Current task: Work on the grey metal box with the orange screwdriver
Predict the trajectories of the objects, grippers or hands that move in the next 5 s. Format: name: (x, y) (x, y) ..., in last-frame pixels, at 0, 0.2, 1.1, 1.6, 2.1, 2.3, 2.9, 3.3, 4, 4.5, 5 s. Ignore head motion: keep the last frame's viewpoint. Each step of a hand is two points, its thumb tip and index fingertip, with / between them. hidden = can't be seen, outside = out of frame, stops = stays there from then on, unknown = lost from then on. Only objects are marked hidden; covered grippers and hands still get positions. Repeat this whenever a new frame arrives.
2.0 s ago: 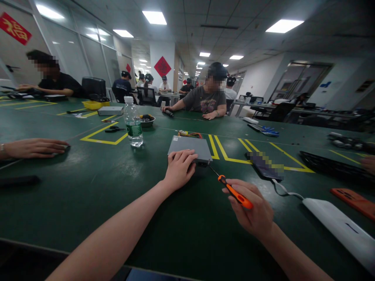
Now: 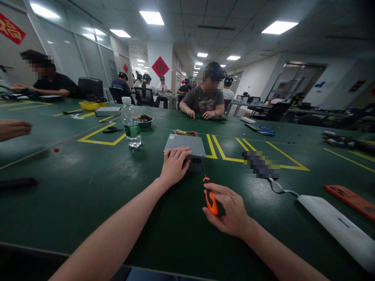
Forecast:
right hand: (205, 209)/(207, 197) (207, 214)/(201, 196) (204, 218)/(207, 197) (204, 215)/(207, 197) (202, 215)/(206, 200) (204, 216)/(199, 198) (203, 212)/(201, 196) (204, 215)/(200, 196) (203, 212)/(202, 195) (205, 211)/(201, 195) (206, 209)/(202, 194)

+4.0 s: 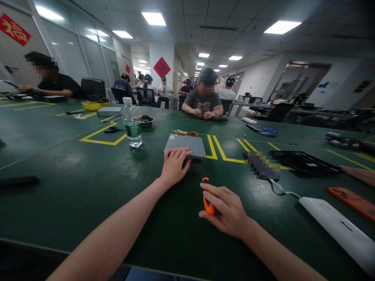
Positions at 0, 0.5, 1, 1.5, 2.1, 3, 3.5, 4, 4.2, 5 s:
orange and black screwdriver: (206, 188) (207, 188) (207, 188) (208, 189) (205, 189) (198, 189) (198, 187) (193, 189) stops
right hand: (202, 212)/(202, 195) (204, 211)/(201, 195) (206, 210)/(202, 194) (205, 212)/(199, 195) (204, 215)/(198, 197) (199, 214)/(197, 197) (198, 216)/(194, 196) (189, 215)/(190, 203) (189, 215)/(184, 200) (188, 215)/(187, 202)

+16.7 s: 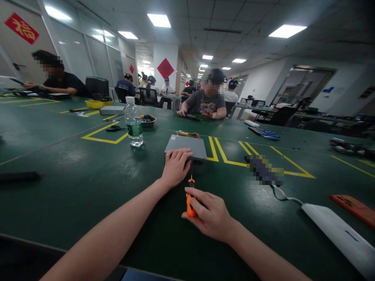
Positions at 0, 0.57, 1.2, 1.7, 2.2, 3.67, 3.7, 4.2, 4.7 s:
orange and black screwdriver: (192, 190) (193, 189) (201, 196) (209, 191) (214, 190) (207, 191) stops
right hand: (184, 216)/(186, 205) (188, 215)/(190, 201) (196, 209)/(195, 206) (204, 201)/(204, 202) (211, 198)/(209, 199) (205, 218)/(199, 198) (203, 218)/(198, 199) (201, 220)/(196, 201) (201, 220)/(196, 200)

